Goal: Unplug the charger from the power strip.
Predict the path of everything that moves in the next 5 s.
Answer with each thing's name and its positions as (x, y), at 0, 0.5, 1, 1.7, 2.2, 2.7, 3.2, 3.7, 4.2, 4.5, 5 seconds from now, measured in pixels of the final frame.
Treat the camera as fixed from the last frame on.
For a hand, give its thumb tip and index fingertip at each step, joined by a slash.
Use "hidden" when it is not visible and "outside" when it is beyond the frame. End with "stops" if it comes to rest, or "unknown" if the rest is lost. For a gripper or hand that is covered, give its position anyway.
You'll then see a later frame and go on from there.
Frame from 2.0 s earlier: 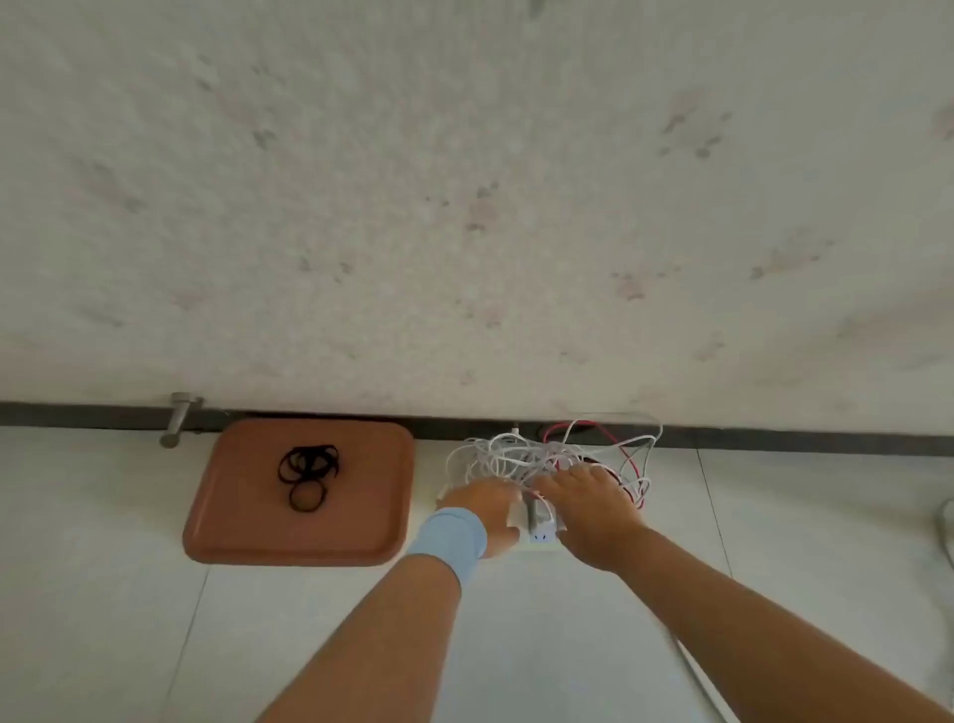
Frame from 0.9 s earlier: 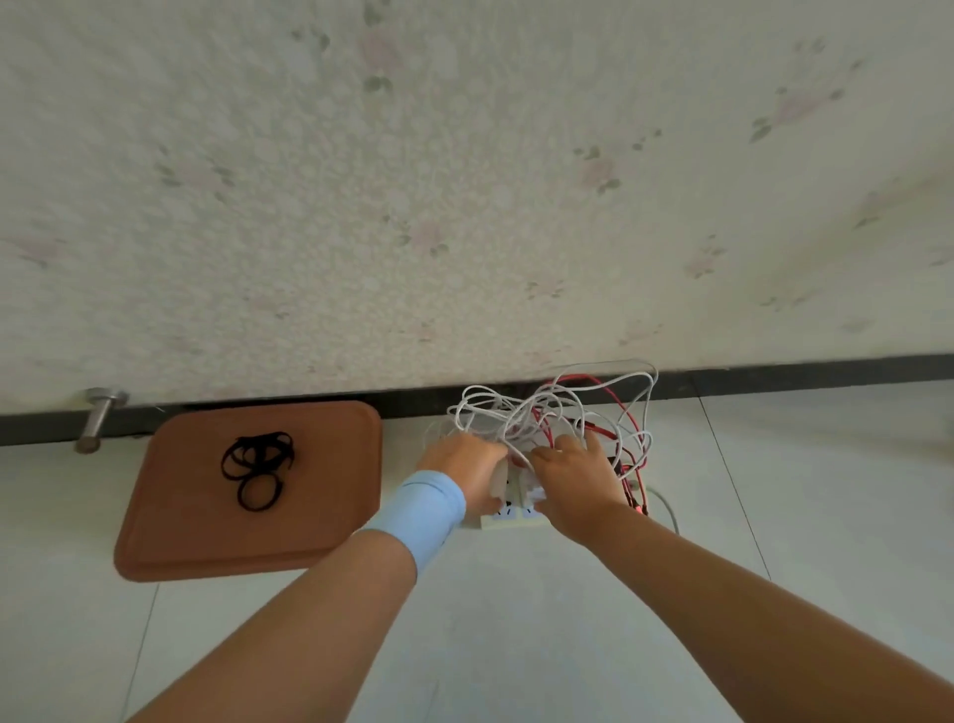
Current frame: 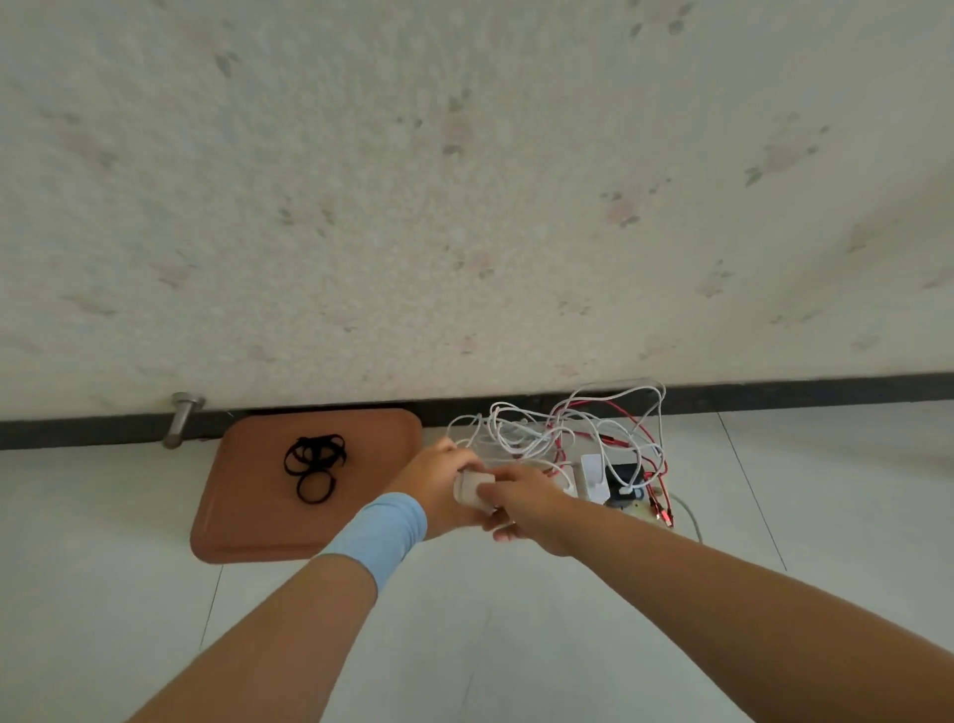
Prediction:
white charger: (474, 489) (470, 536) stops
white 90W charger: (563, 480) (563, 480) (586, 486) (547, 475) (520, 468) (504, 504) (514, 565) stops
left hand: (493, 517)/(489, 472) (469, 488)/(492, 480) (573, 498)/(587, 467) (581, 491)/(572, 483) (529, 492)/(532, 448) (507, 531)/(511, 482) (503, 518)/(524, 497) (596, 498)/(584, 451) (602, 496)/(601, 487) (591, 493)/(587, 488) (582, 511)/(570, 488)
right hand: (483, 493)/(475, 483) (510, 537)/(493, 522) (604, 503)/(587, 439) (602, 490)/(590, 459) (605, 485)/(582, 434) (506, 504)/(499, 487) (529, 566)/(520, 541) (650, 486)/(645, 469) (620, 489)/(618, 478) (625, 479)/(620, 467) (640, 503)/(634, 477)

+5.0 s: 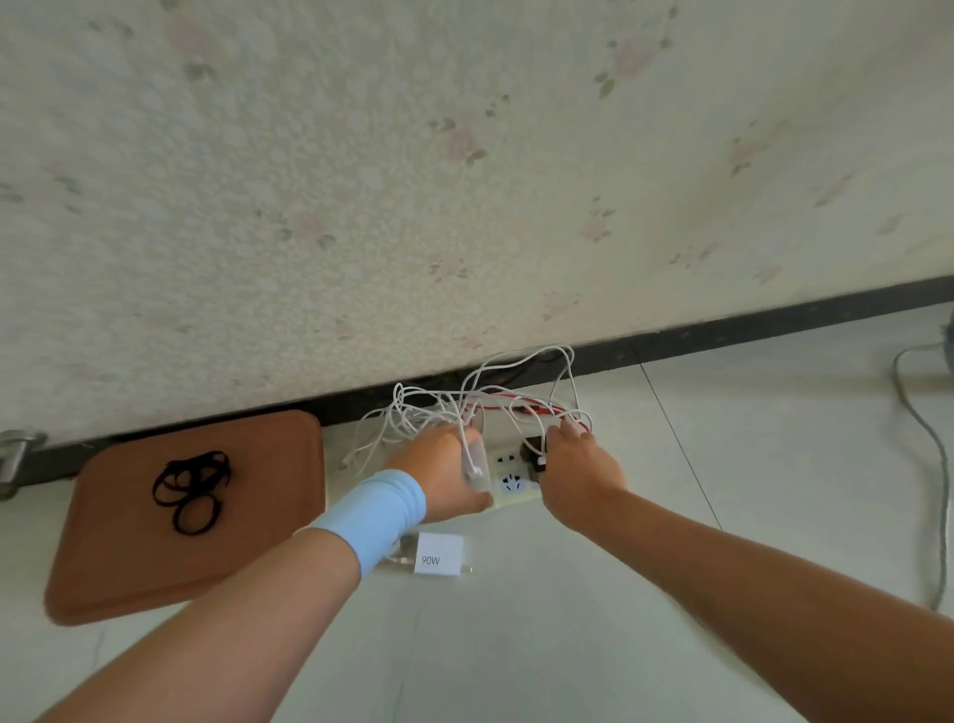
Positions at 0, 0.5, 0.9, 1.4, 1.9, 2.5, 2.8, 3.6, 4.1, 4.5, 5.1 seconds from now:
large white charger: (475, 465) (423, 484) (398, 510) (394, 509) stops
small black charger: (534, 458) (534, 458) (534, 458) (526, 456) (545, 448) (548, 449) (514, 469) (457, 529) stops
left hand: (490, 496)/(475, 472) (426, 507)/(417, 469) (380, 497)/(400, 471) (457, 465)/(469, 451) (493, 471)/(543, 447) (533, 465)/(552, 446) (513, 452)/(520, 453) (391, 487)/(393, 482) (516, 471)/(514, 442) (514, 490)/(521, 448) (501, 481)/(508, 436)
right hand: (556, 475)/(550, 447) (412, 521)/(423, 456) (397, 528)/(401, 480) (524, 478)/(528, 500) (536, 452)/(555, 469) (543, 462)/(559, 455) (504, 474)/(520, 458) (459, 483)/(446, 481) (546, 455)/(527, 432) (545, 447)/(529, 433) (523, 446)/(514, 432)

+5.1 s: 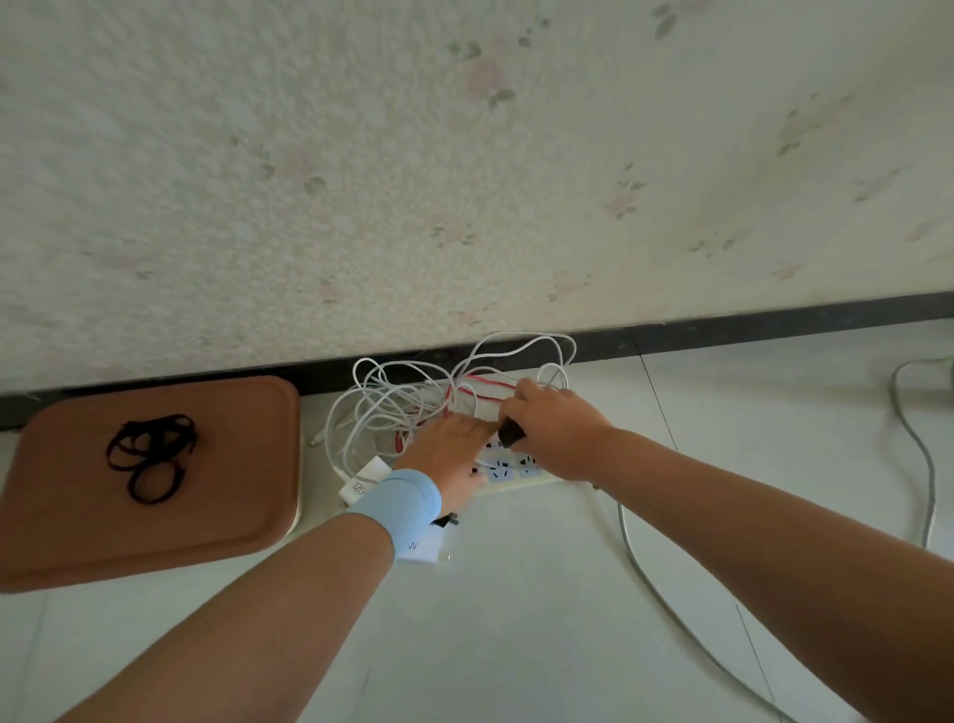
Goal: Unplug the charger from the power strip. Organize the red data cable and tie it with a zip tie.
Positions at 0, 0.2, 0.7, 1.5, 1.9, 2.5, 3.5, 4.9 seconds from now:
large black charger: (511, 432) (475, 451) (450, 532) (473, 539) (464, 506) (309, 440) hidden hidden
red data cable: (486, 389) (488, 387) (479, 401) (487, 402) (471, 413) (427, 382) (335, 205) (95, 13)
left hand: (489, 468)/(500, 420) (445, 454)/(465, 417) (364, 508)/(392, 487) (442, 486)/(458, 464) (458, 455)/(475, 436) (373, 338)/(339, 390) unknown
right hand: (515, 433)/(506, 417) (470, 462)/(471, 445) (453, 545)/(437, 533) (521, 487)/(502, 473) (487, 442)/(484, 440) (455, 394)/(466, 418) (229, 125)/(199, 248) unknown

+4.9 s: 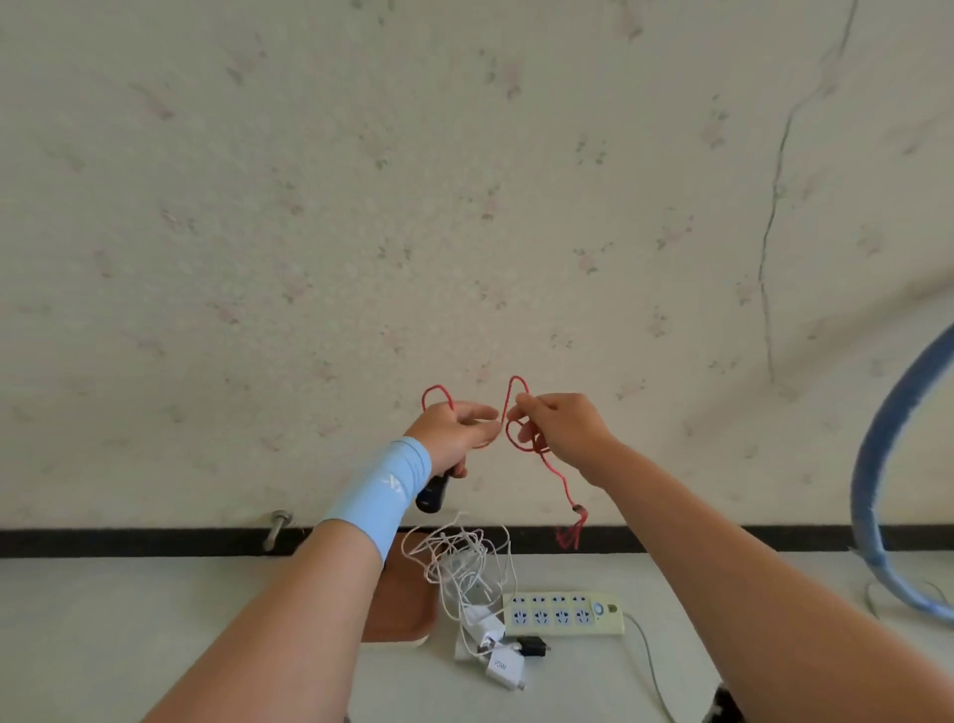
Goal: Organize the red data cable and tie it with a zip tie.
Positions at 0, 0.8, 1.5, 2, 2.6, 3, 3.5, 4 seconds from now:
large black charger: (432, 493) (452, 511) (401, 490) (430, 485) (424, 501) (373, 487) (342, 456) (363, 508)
red data cable: (514, 425) (502, 439) (429, 413) (471, 405) (451, 418) (427, 413) (394, 412) (431, 443)
left hand: (498, 424)/(499, 412) (503, 424)/(509, 437) (401, 398)/(414, 401) (463, 399)/(475, 402) (435, 410)/(444, 418) (376, 397)/(387, 397) (337, 372)/(343, 374) (417, 407)/(423, 448)
right hand: (520, 390)/(508, 419) (508, 452)/(496, 440) (470, 410)/(466, 420) (463, 414)/(464, 407) (470, 407)/(458, 406) (492, 413)/(484, 434) (429, 468)/(439, 499) (434, 442)/(424, 459)

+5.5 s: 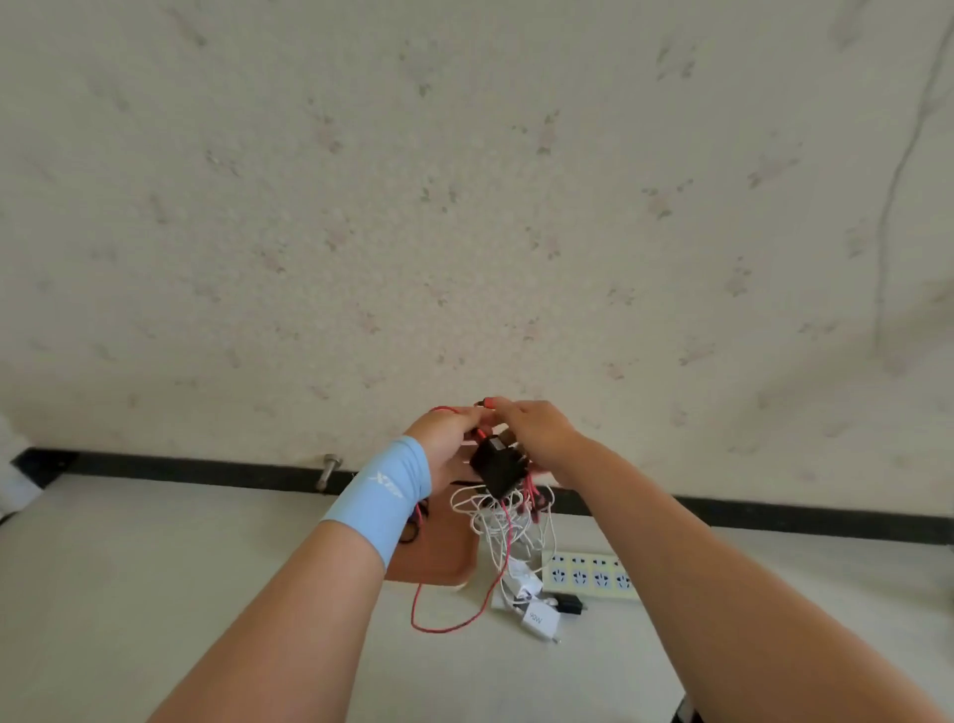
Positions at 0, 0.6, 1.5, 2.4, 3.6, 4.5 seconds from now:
large black charger: (498, 467) (517, 493) (588, 510) (579, 505) (567, 518) (590, 480)
red data cable: (499, 499) (501, 419) (489, 450) (454, 375) (496, 386) (505, 420)
left hand: (487, 416)/(503, 422) (527, 435)/(511, 430) (507, 450)/(527, 384) (444, 340)/(462, 365) (495, 422)/(523, 417) (499, 418)/(482, 442)
right hand: (494, 398)/(485, 427) (523, 386)/(516, 417) (513, 440)/(502, 449) (494, 395)/(493, 424) (506, 421)/(505, 449) (509, 408)/(498, 431)

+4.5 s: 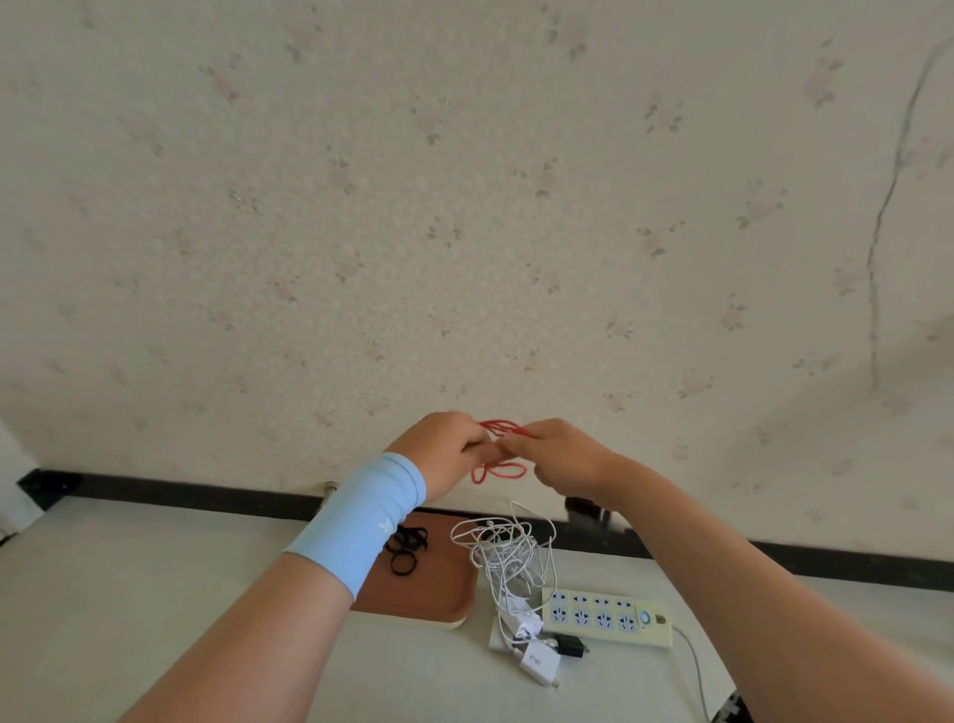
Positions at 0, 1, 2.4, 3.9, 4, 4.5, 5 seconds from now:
large black charger: (586, 510) (555, 579) (550, 560) (615, 506) (609, 510) (625, 506) (607, 511)
red data cable: (502, 447) (476, 444) (460, 469) (424, 448) (421, 464) (435, 482) (452, 473)
left hand: (496, 445)/(479, 469) (473, 395)/(467, 410) (467, 433)/(466, 454) (407, 388)/(414, 419) (395, 380)/(406, 408) (417, 368)/(419, 384) (450, 379)/(458, 397)
right hand: (506, 436)/(495, 458) (480, 484)/(483, 508) (500, 472)/(512, 497) (530, 472)/(526, 493) (526, 474)/(526, 502) (552, 464)/(551, 480) (496, 447)/(515, 478)

